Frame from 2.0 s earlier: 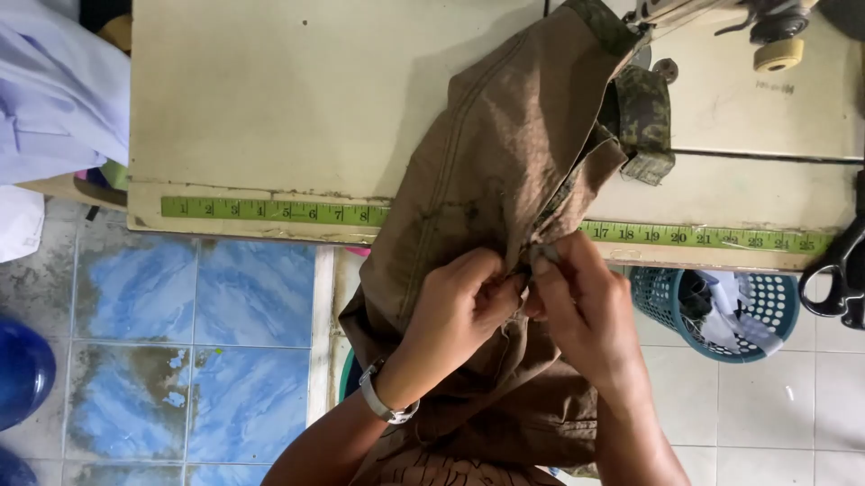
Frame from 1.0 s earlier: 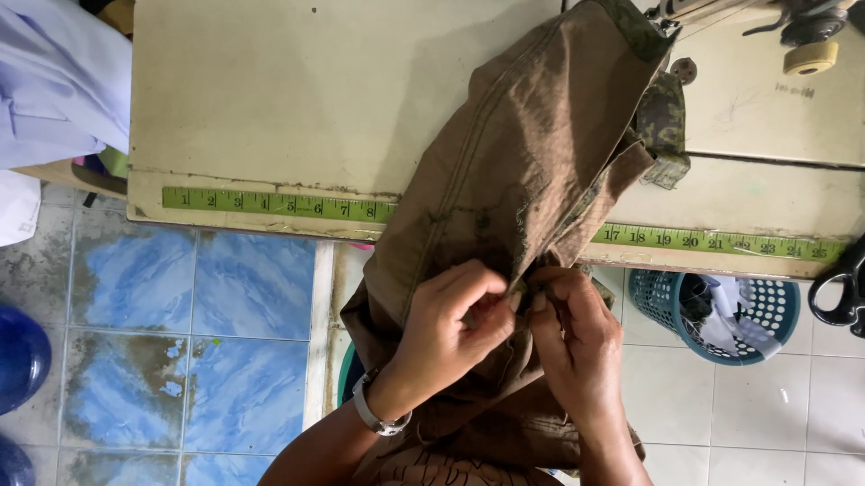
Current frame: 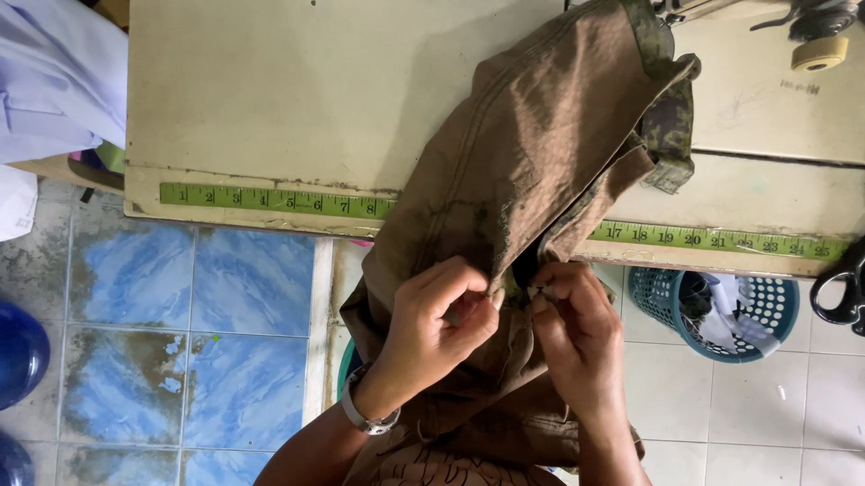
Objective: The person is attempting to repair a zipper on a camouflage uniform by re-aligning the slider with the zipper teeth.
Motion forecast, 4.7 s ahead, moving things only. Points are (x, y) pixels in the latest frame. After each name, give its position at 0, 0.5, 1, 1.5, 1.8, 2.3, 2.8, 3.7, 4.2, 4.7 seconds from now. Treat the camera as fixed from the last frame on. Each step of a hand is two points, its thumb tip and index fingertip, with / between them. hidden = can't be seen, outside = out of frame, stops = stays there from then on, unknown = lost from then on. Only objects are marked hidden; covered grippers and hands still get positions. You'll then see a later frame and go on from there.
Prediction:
brown and camouflage uniform garment: (489, 216) (486, 217) (498, 218) (507, 221) (499, 222) (497, 225) (494, 225) (495, 217) (511, 214) (498, 189)
small razor blade: (539, 292) (537, 295) (569, 290) (551, 298) (543, 300) (539, 304) (538, 302) (574, 269) (571, 232) (625, 190)
left hand: (500, 294)/(480, 311) (487, 295)/(468, 311) (516, 299)/(493, 315) (523, 307)/(505, 321) (509, 318)/(495, 331) (500, 313)/(489, 326) (493, 312)/(478, 326) (512, 290)/(507, 295) (492, 236)/(494, 239) (469, 205)/(469, 225)
right hand: (541, 300)/(545, 304) (538, 304)/(546, 314) (569, 296)/(570, 310) (553, 306)/(545, 301) (543, 310)/(539, 311) (541, 315)/(545, 321) (541, 312)/(549, 327) (572, 273)/(563, 283) (572, 234)/(551, 238) (623, 195)/(608, 202)

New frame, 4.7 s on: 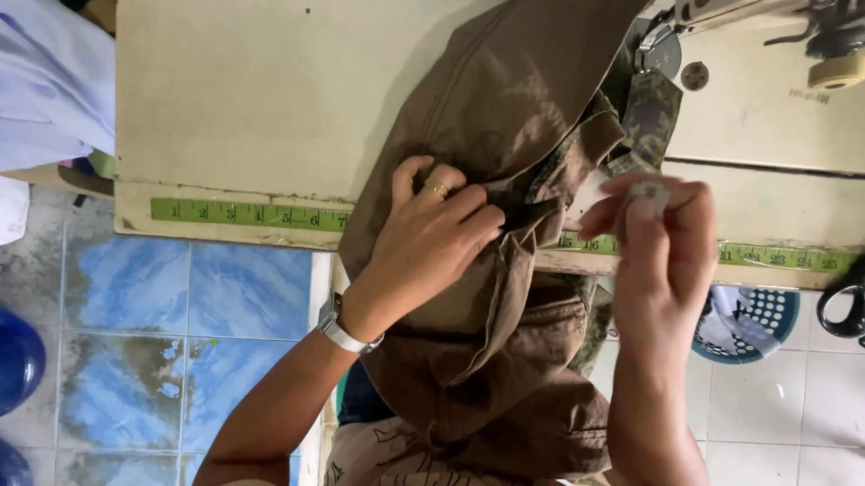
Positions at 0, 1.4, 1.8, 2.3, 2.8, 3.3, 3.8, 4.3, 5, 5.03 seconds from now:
brown and camouflage uniform garment: (511, 196) (473, 207) (473, 209) (465, 213) (458, 216) (460, 219) (446, 214) (490, 259) (484, 329) (482, 329)
small razor blade: (646, 198) (496, 246) (499, 240) (488, 254) (485, 256) (484, 256) (485, 252) (590, 314) (512, 357) (514, 352)
left hand: (481, 212)/(481, 233) (462, 251)/(464, 261) (454, 251)/(454, 266) (446, 258)/(440, 276) (433, 259)/(432, 282) (421, 267)/(420, 291) (413, 263)/(411, 284) (460, 328)/(470, 312) (459, 387)/(457, 402) (457, 387)/(455, 402)
right hand: (643, 204)/(628, 211) (500, 253)/(500, 260) (493, 250)/(503, 260) (489, 261)/(493, 267) (484, 260)/(492, 274) (482, 260)/(497, 270) (488, 255)/(488, 265) (586, 326)/(578, 341) (506, 368)/(509, 377) (506, 366)/(510, 375)

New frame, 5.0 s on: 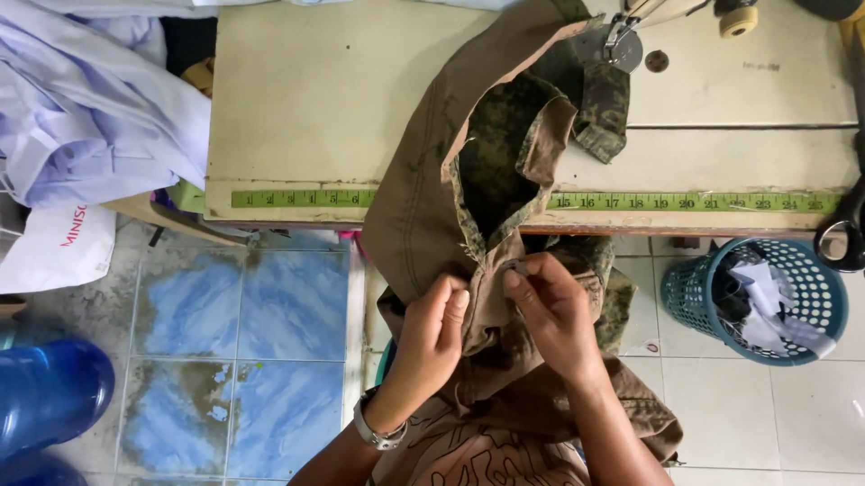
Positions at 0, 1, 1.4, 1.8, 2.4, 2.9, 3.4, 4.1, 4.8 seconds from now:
brown and camouflage uniform garment: (487, 250) (480, 189) (480, 186) (481, 182) (481, 180) (482, 178) (483, 182) stops
small razor blade: (515, 269) (536, 197) (518, 214) (512, 214) (515, 209) (511, 209) (507, 212) stops
left hand: (468, 295)/(468, 314) (501, 222)/(492, 232) (500, 212)/(492, 216) (488, 210)/(487, 220) (491, 207)/(489, 214) (489, 205)/(489, 211) (489, 212)/(487, 219) (489, 215)/(488, 224) (489, 216)/(486, 226)
right hand: (509, 280)/(514, 290) (531, 203)/(520, 198) (519, 212)/(517, 229) (510, 218)/(520, 224) (516, 212)/(518, 223) (510, 214)/(516, 222) (505, 215)/(515, 223) (505, 216)/(512, 223) (503, 222)/(511, 226)

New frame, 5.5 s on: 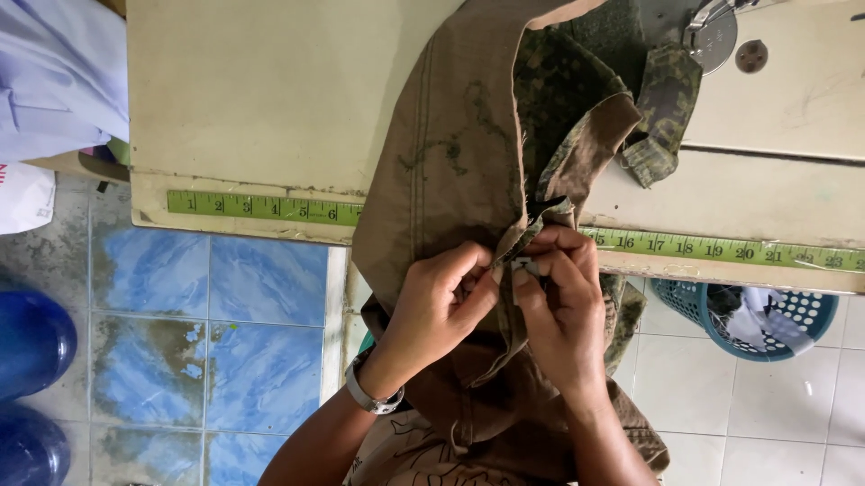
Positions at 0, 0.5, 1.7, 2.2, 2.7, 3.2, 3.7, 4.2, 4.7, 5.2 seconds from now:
brown and camouflage uniform garment: (495, 225) (494, 228) (489, 222) (488, 224) (488, 227) (489, 224) (480, 212) stops
small razor blade: (524, 266) (524, 266) (515, 268) (515, 271) (510, 275) (532, 275) (512, 252) (502, 255) (506, 262) (497, 267)
left hand: (500, 275)/(496, 283) (493, 280)/(490, 288) (492, 273)/(484, 278) (488, 275)/(484, 282) (486, 278)/(485, 284) (502, 284)/(494, 283) (483, 256)/(479, 269) (477, 262)/(478, 272) stops
right hand: (523, 273)/(530, 282) (521, 272)/(531, 283) (513, 274)/(522, 286) (513, 279)/(523, 287) (507, 282)/(516, 290) (526, 282)/(526, 287) (506, 255)/(515, 268) (501, 260)/(512, 269) (502, 272)/(511, 277) (497, 275)/(505, 281)

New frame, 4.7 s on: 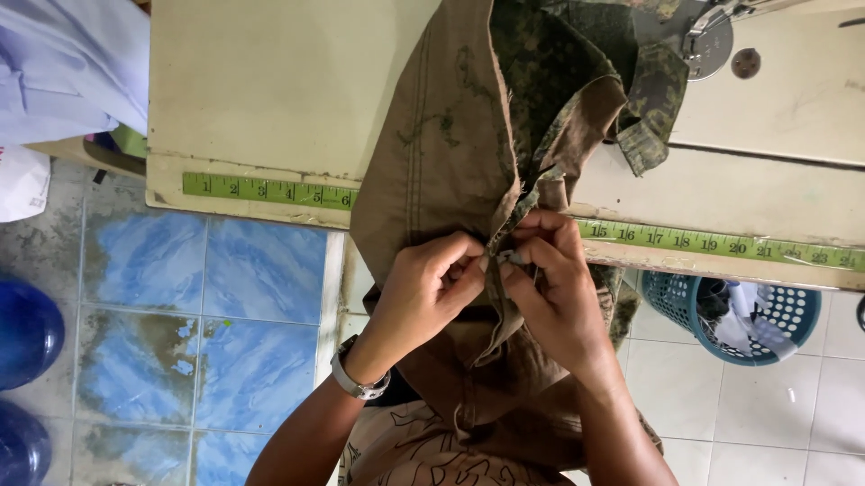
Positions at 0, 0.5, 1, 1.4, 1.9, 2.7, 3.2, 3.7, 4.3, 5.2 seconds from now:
small razor blade: (510, 258) (501, 262) (500, 261) (526, 242) (508, 256) (497, 266) (498, 266) (500, 263) (520, 258) (497, 272)
left hand: (484, 264)/(486, 269) (483, 262)/(482, 269) (479, 261)/(479, 270) (487, 268)/(479, 274) (479, 264)/(474, 274) (481, 263)/(473, 276) (478, 264)/(475, 274) (474, 268)/(476, 273) (484, 280)/(479, 277) (477, 278)/(471, 287)
right hand: (506, 267)/(514, 273) (500, 270)/(509, 276) (498, 272)/(509, 276) (531, 240)/(522, 255) (504, 258)/(509, 272) (496, 271)/(502, 278) (491, 274)/(500, 280) (493, 272)/(500, 281) (520, 256)/(512, 267) (490, 279)/(503, 289)

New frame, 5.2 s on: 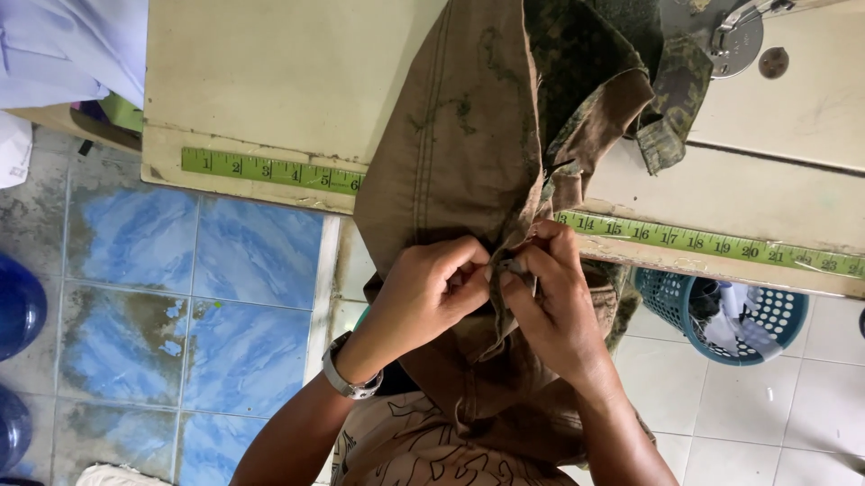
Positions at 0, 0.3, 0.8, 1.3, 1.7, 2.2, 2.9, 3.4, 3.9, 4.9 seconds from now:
brown and camouflage uniform garment: (497, 216) (495, 214) (495, 214) (494, 213) (497, 215) (494, 186) (466, 199) stops
small razor blade: (512, 266) (508, 263) (509, 268) (533, 257) (521, 274) (538, 165) (511, 243) (509, 233) (505, 234) (499, 237)
left hand: (493, 272)/(485, 281) (495, 272)/(486, 277) (492, 268)/(483, 276) (490, 281)/(484, 284) (491, 277)/(484, 279) (482, 225)/(480, 229) (448, 247)/(452, 246) (478, 236)/(479, 249) (479, 238)/(478, 252) (467, 243)/(469, 255)
right hand: (504, 274)/(518, 285) (501, 272)/(512, 284) (502, 275)/(513, 287) (530, 257)/(521, 273) (520, 274)/(517, 282) (544, 168)/(532, 166) (510, 242)/(516, 254) (502, 239)/(512, 250) (502, 239)/(505, 252) (495, 245)/(504, 256)

